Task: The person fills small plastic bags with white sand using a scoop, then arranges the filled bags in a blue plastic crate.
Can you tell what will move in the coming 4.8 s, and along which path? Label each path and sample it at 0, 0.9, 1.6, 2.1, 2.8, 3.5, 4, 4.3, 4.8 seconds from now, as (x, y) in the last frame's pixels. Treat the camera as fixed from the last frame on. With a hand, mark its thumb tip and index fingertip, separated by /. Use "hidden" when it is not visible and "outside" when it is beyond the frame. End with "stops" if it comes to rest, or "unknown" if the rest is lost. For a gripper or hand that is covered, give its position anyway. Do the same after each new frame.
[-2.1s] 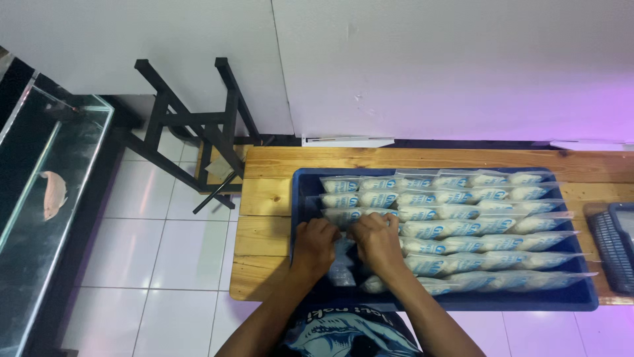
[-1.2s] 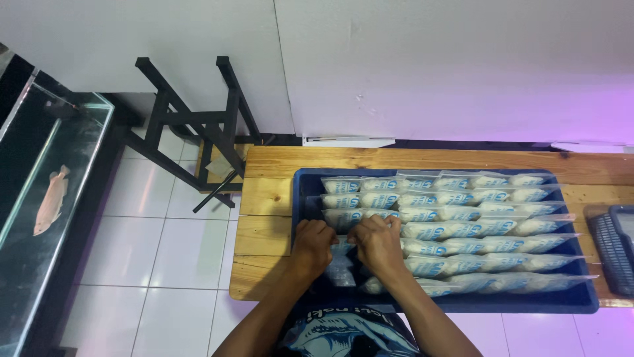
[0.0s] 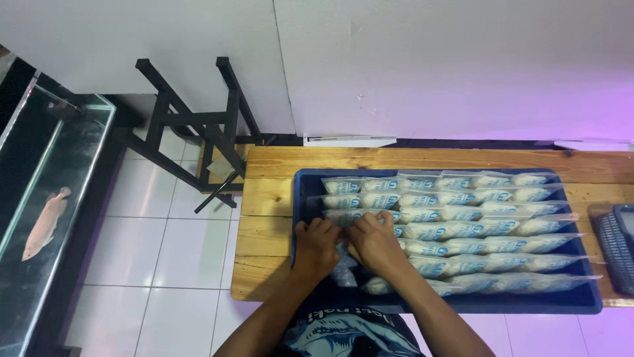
sand-filled plastic bag with blue print: (344, 261) (344, 255) (344, 235) (345, 233) (341, 232) (346, 235) stops
left hand: (335, 237)/(337, 239) (333, 237)/(338, 228) (306, 209)/(331, 220) (313, 226)/(332, 233) (316, 216)/(338, 222) (373, 257)/(371, 248) (536, 283)/(532, 274) (568, 289)/(559, 278) (617, 316)/(624, 303)
right hand: (348, 241)/(353, 239) (363, 230)/(368, 229) (363, 228)/(370, 227) (363, 226)/(368, 223) (351, 224)/(352, 227) (461, 249)/(458, 249) (546, 276)/(545, 279) (573, 277)/(571, 273) (617, 287)/(612, 283)

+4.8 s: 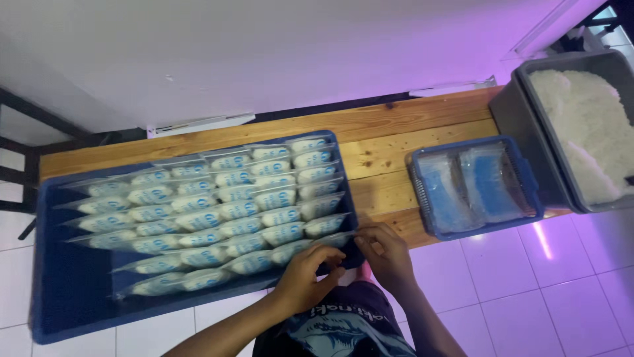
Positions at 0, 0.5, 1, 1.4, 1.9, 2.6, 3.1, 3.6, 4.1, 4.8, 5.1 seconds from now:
clear zip bag with blue print: (490, 183) (490, 183) (482, 176) (498, 181) (537, 189) (629, 183) outside outside outside outside outside
left hand: (342, 270)/(344, 257) (428, 248)/(428, 246) (446, 250)/(444, 246) (465, 236)/(461, 225) (488, 182)/(486, 177) (622, 215)/(588, 158) outside outside outside outside outside
right hand: (357, 239)/(355, 235) (445, 212)/(445, 209) (479, 199)/(474, 199) (514, 200)/(512, 185) (554, 224)/(548, 222) (627, 183)/(619, 167) outside outside outside outside outside

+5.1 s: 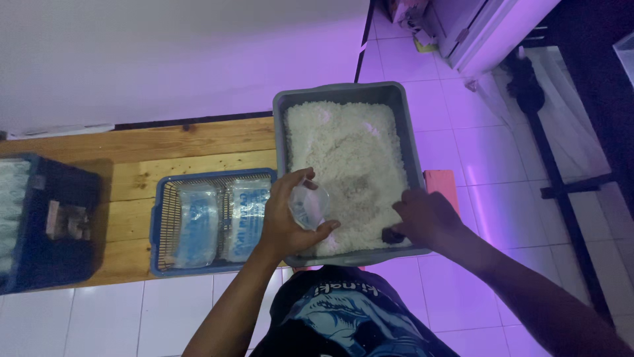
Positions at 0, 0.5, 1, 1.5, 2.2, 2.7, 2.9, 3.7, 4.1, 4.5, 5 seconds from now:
clear zip bag with blue print: (308, 206) (291, 209) (299, 214) (330, 209) (321, 217) (300, 221) (301, 219) (331, 208) (334, 208) (327, 205) (325, 207)
dark metal scoop: (398, 235) (409, 232) (376, 228) (387, 185) (335, 207) (379, 241) (361, 241) (392, 188) (354, 199) (379, 189) (361, 214)
left hand: (336, 223)/(304, 173) (318, 228)/(283, 176) (326, 236)/(296, 187) (350, 229)/(327, 183) (344, 233)/(315, 187) (321, 232)/(291, 192) (321, 230)/(292, 191) (349, 226)/(322, 183) (355, 221)/(330, 174) (346, 222)/(318, 180) (348, 223)/(320, 180)
right hand: (394, 228)/(400, 210) (426, 235)/(423, 224) (387, 231)/(385, 221) (409, 190)/(402, 177) (354, 217)/(357, 213) (395, 240)/(394, 232) (373, 244)/(372, 236) (412, 194)/(409, 180) (382, 214)/(370, 201) (394, 197)/(396, 184) (369, 216)/(368, 206)

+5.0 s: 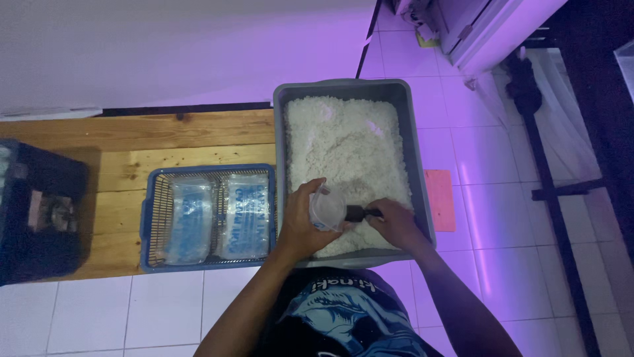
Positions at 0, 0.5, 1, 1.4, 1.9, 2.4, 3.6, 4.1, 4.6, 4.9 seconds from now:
dark metal scoop: (360, 213) (393, 189) (379, 188) (364, 213) (374, 206) (362, 198) (375, 196) (361, 199) (382, 191) (356, 223)
right hand: (368, 216)/(367, 206) (418, 196)/(417, 180) (404, 202)/(407, 183) (372, 218)/(375, 208) (386, 213)/(387, 202) (388, 209)/(385, 196) (389, 205)/(388, 191) (392, 209)/(391, 193) (397, 198)/(401, 187) (359, 226)/(364, 219)

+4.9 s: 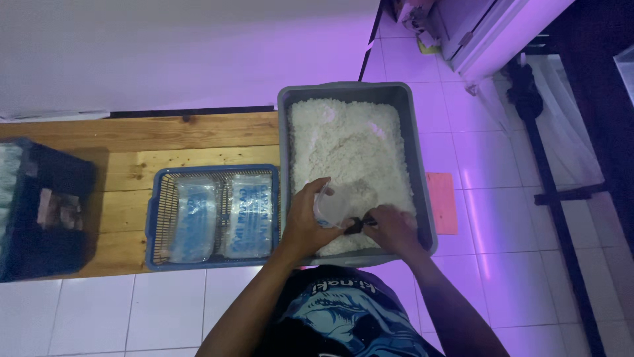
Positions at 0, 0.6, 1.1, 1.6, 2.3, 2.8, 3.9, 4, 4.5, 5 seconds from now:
dark metal scoop: (358, 224) (396, 190) (364, 200) (365, 202) (396, 187) (373, 193) (386, 194) (399, 186) (372, 199) (382, 222)
left hand: (351, 225)/(327, 181) (355, 225)/(332, 183) (355, 224)/(332, 181) (353, 224)/(334, 183) (357, 224)/(337, 184) (357, 220)/(338, 177) (358, 223)/(338, 183) (359, 221)/(340, 183) (358, 218)/(343, 177) (357, 222)/(338, 181)
right hand: (361, 226)/(366, 220) (416, 198)/(414, 185) (390, 209)/(388, 194) (375, 209)/(375, 196) (417, 198)/(417, 181) (399, 205)/(398, 188) (403, 204)/(404, 192) (418, 197)/(419, 181) (400, 208)/(397, 197) (392, 229)/(393, 217)

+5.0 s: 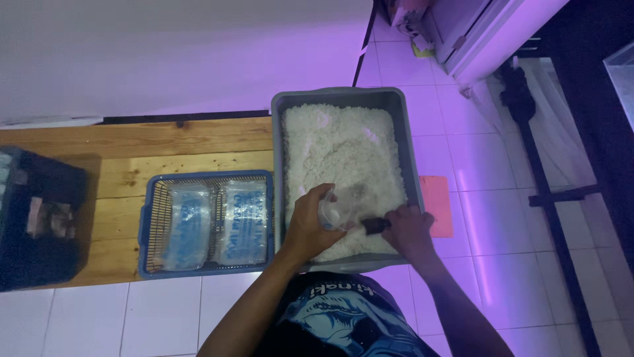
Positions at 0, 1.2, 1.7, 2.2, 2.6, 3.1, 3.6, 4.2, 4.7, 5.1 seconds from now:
dark metal scoop: (376, 225) (365, 206) (386, 223) (372, 221) (378, 197) (381, 185) (359, 216) (394, 191) (373, 197) (359, 210)
right hand: (387, 232)/(388, 220) (394, 213)/(390, 201) (400, 226)/(399, 219) (384, 227)/(384, 215) (406, 212)/(400, 191) (405, 197)/(405, 186) (356, 226)/(355, 212) (417, 203)/(418, 188) (397, 210)/(398, 196) (366, 216)/(365, 204)

